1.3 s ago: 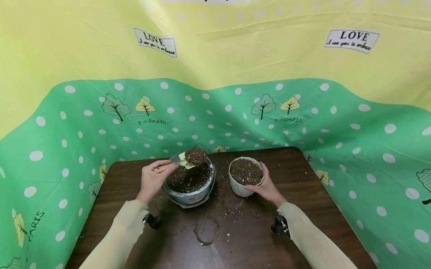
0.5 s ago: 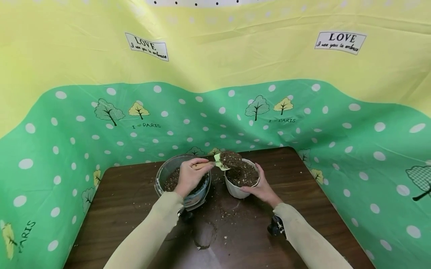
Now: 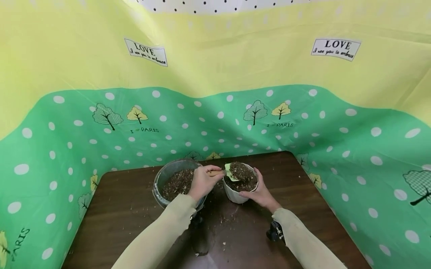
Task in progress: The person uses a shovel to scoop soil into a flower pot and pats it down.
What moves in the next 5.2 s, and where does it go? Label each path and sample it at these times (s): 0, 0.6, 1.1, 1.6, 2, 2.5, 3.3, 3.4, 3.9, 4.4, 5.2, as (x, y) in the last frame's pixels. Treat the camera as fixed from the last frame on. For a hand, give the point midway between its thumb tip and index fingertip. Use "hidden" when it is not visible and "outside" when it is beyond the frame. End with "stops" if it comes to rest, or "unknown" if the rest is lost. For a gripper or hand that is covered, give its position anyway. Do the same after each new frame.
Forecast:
small green shovel with wooden handle: (227, 172) (229, 172) (223, 168) (222, 168) (218, 165) (181, 157) (158, 178) (159, 178) (170, 180) (171, 181) (183, 170)
left hand: (230, 173) (233, 172) (226, 170) (226, 171) (218, 166) (180, 158) (158, 175) (159, 176) (172, 179) (171, 181) (182, 169)

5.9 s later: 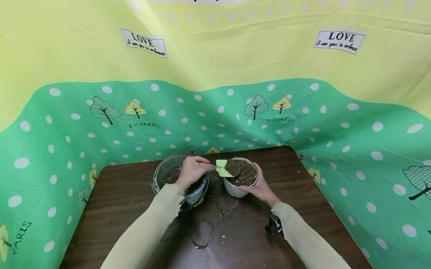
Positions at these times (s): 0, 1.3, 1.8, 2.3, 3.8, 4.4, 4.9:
small green shovel with wooden handle: (218, 168) (231, 171) (236, 179) (231, 180) (235, 181) (242, 188) (239, 188)
small white flower pot: (240, 178) (240, 178) (240, 178) (239, 178) (245, 185) (249, 189) (248, 188)
left hand: (219, 166) (237, 173) (240, 180) (234, 184) (238, 186) (243, 192) (241, 192)
right hand: (255, 175) (255, 175) (255, 175) (255, 176) (266, 175) (265, 173) (265, 169)

